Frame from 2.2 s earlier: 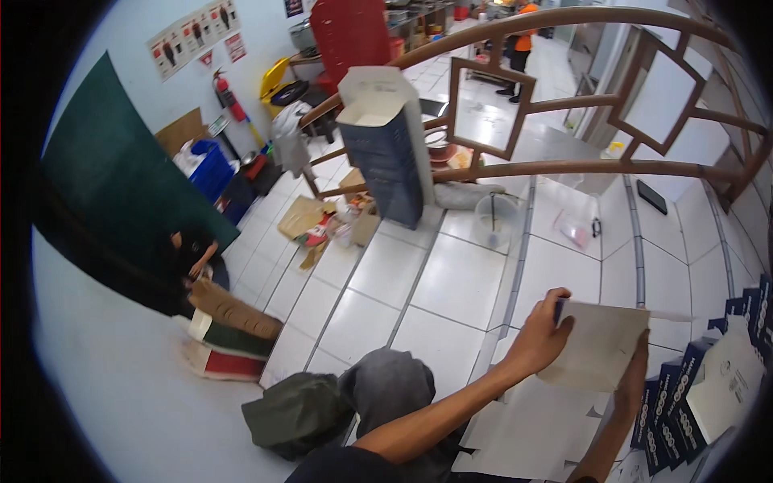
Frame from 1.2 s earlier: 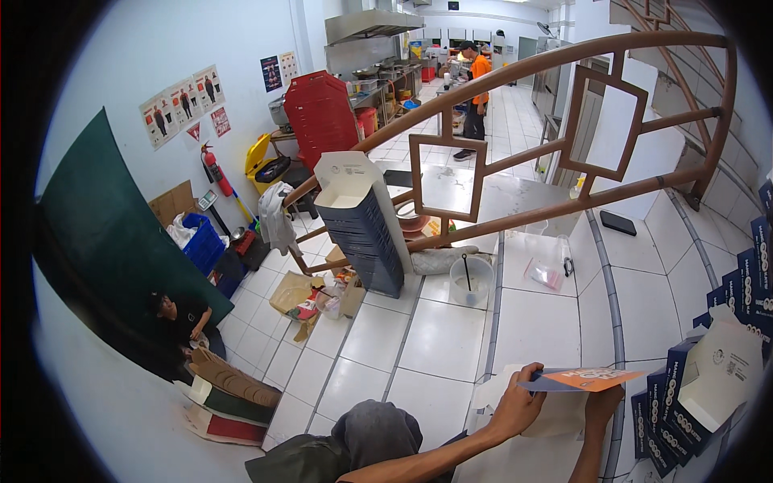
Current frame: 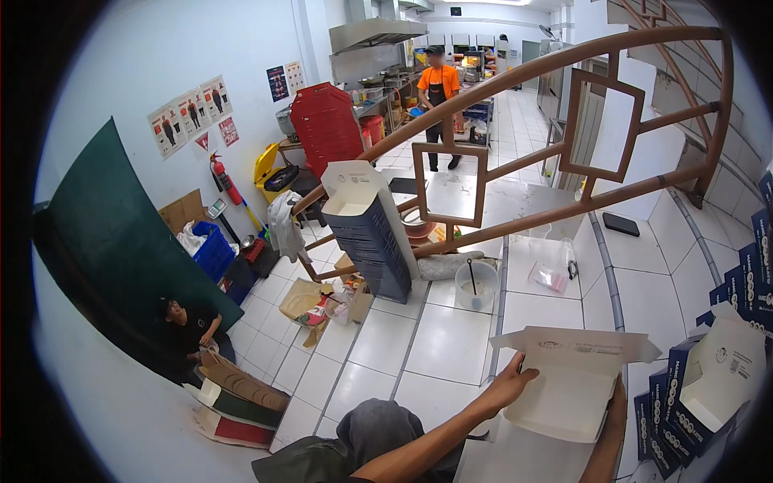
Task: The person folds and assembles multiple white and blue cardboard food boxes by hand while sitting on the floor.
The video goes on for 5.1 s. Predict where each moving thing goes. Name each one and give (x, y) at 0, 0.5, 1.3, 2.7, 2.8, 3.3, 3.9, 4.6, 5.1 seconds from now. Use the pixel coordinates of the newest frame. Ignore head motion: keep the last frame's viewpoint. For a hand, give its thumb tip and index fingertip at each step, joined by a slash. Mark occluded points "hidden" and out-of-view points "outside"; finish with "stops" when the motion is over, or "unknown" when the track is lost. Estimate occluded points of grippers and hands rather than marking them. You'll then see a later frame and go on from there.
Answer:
white and blue cardboard food box: (568, 386) (561, 373) (561, 378) (553, 360) (550, 376) (584, 395) (601, 402) (589, 371) (587, 370)
left hand: (541, 369)/(537, 348) (536, 360)/(528, 343) (535, 357)/(529, 337) (516, 351)/(516, 334) (521, 360)/(520, 340) (557, 403)/(553, 364) (570, 417)/(566, 375) (556, 366)/(554, 346) (559, 364)/(556, 342)
right hand: (622, 370)/(603, 363) (610, 368)/(609, 355) (615, 370)/(610, 357) (602, 363)/(612, 348) (603, 364)/(613, 351) (611, 376)/(621, 358) (617, 380)/(626, 362) (625, 367)/(633, 346) (627, 369)/(635, 348)

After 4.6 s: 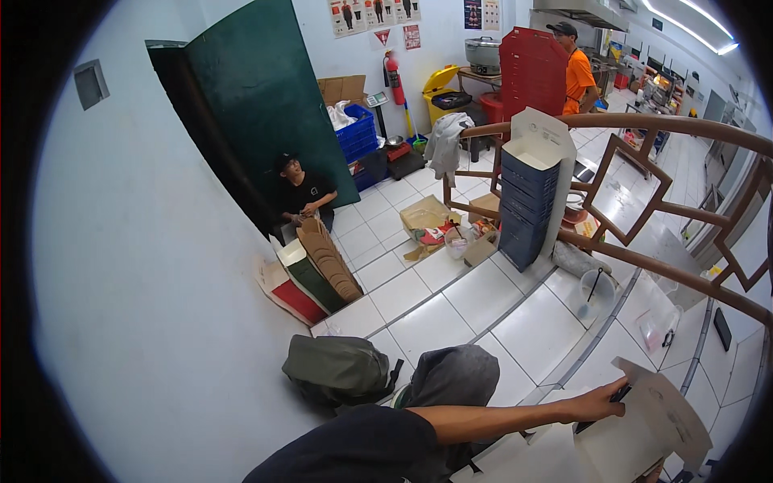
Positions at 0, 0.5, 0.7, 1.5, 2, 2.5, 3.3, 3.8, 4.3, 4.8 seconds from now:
white and blue cardboard food box: (634, 432) (635, 430) (637, 430) (632, 422) (630, 421) (629, 423) (624, 427) (651, 438) hidden hidden
left hand: (624, 409)/(631, 390) (627, 408)/(635, 388) (627, 404)/(636, 382) (626, 399)/(639, 375) (625, 397)/(639, 375) (620, 399)/(634, 373) (623, 400)/(633, 374) (625, 387)/(629, 368) (626, 373)/(626, 362) (625, 372)/(626, 364)
right hand: (654, 450)/(670, 438) (653, 454)/(669, 440) (654, 454)/(669, 440) (653, 455)/(668, 439) (653, 451)/(666, 435) (661, 449)/(666, 429) (657, 449)/(662, 434) (675, 475)/(681, 464) unknown

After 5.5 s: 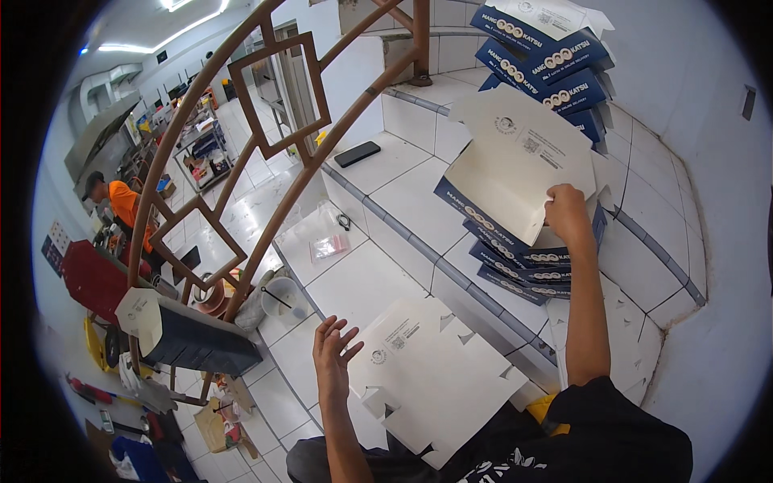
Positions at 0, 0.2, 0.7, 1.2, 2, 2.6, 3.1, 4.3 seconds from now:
white and blue cardboard food box: (517, 175) (528, 170) (522, 178) (534, 184) (532, 190) (534, 186) (525, 177) (533, 189)
left hand: (337, 330)/(338, 316) (339, 329)/(340, 316) (339, 330)/(341, 318) (341, 331)/(340, 317) (342, 331)/(341, 318) (340, 331)/(340, 318) (401, 302)/(381, 276) (431, 264)/(400, 240)
right hand: (555, 201)/(554, 199) (557, 197)/(558, 196) (557, 197)/(564, 182) (527, 240)/(531, 218) (517, 204)/(498, 187) (545, 183)/(551, 180) (553, 205)/(552, 202) (495, 319)/(493, 300)

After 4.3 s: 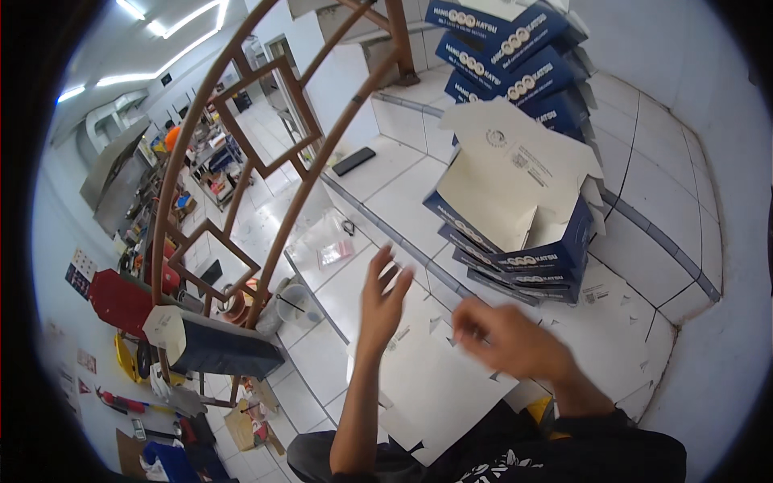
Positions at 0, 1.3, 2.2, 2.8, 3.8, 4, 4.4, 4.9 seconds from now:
white and blue cardboard food box: (429, 380) (381, 359) (366, 369) (321, 312) (281, 342) (291, 339) (288, 335) (284, 328)
left hand: (420, 271)/(395, 247) (370, 429)/(355, 411) (381, 421)/(376, 405) (309, 342)/(317, 332) (300, 368)/(311, 353) (312, 364)/(320, 348) (336, 355)/(321, 352) (338, 354)/(321, 348)
right hand: (476, 327)/(477, 308) (471, 362)/(464, 347) (431, 361)/(422, 340) (415, 332)/(423, 307) (366, 359)/(350, 340) (365, 365)/(344, 348) (363, 367)/(352, 341) (364, 365)/(351, 346)

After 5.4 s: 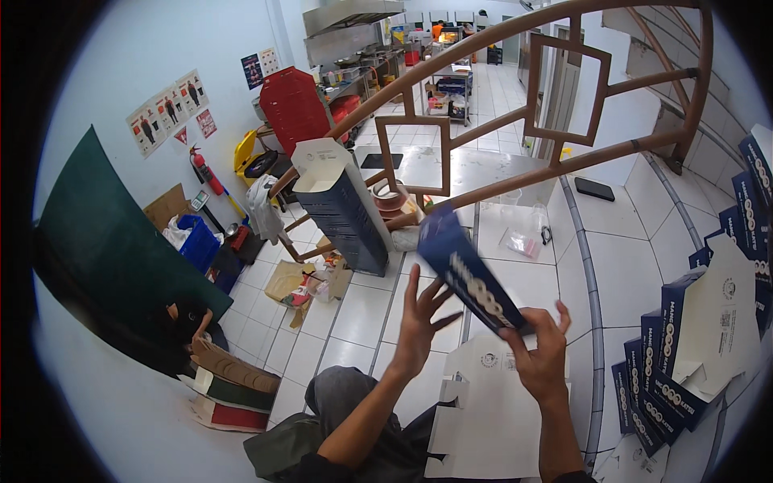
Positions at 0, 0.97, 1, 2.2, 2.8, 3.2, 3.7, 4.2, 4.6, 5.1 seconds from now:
white and blue cardboard food box: (473, 275) (496, 344) (499, 346) (448, 311) (448, 313) (441, 329) (492, 300) (490, 300) (481, 300) (477, 303)
left hand: (439, 320)/(431, 270) (490, 357)/(446, 296) (489, 358)/(448, 299) (348, 340)/(376, 325) (352, 344)/(374, 331) (368, 335)/(387, 324) (435, 373)/(403, 334) (458, 374)/(396, 340) (453, 382)/(391, 343) (456, 384)/(390, 347)
right hand: (506, 333)/(517, 307) (512, 321)/(509, 297) (517, 322)/(513, 300) (440, 419)/(420, 412) (541, 355)/(541, 338) (524, 412)/(518, 394) (494, 368)/(504, 352) (498, 368)/(511, 351) (488, 371)/(488, 359) (476, 388)/(467, 370)

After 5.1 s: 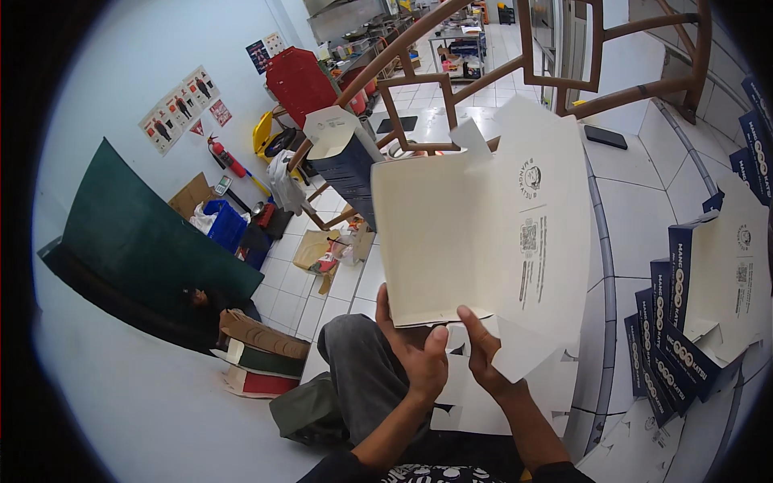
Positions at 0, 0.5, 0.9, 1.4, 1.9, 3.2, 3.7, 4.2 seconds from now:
white and blue cardboard food box: (473, 239) (453, 250) (461, 244) (486, 256) (486, 259) (476, 325) (482, 315) (504, 304)
left hand: (453, 322)/(388, 284) (418, 309)/(364, 285) (434, 317)/(373, 291) (448, 322)/(391, 299) (460, 330)/(395, 308) (449, 324)/(438, 293) (465, 335)/(434, 285) (453, 323)/(435, 278)
right hand: (478, 331)/(464, 308) (435, 398)/(449, 337) (434, 334)/(447, 288) (430, 308)/(431, 272) (440, 285)/(445, 244) (458, 333)/(467, 308) (489, 306)/(492, 283) (478, 324)/(481, 300)

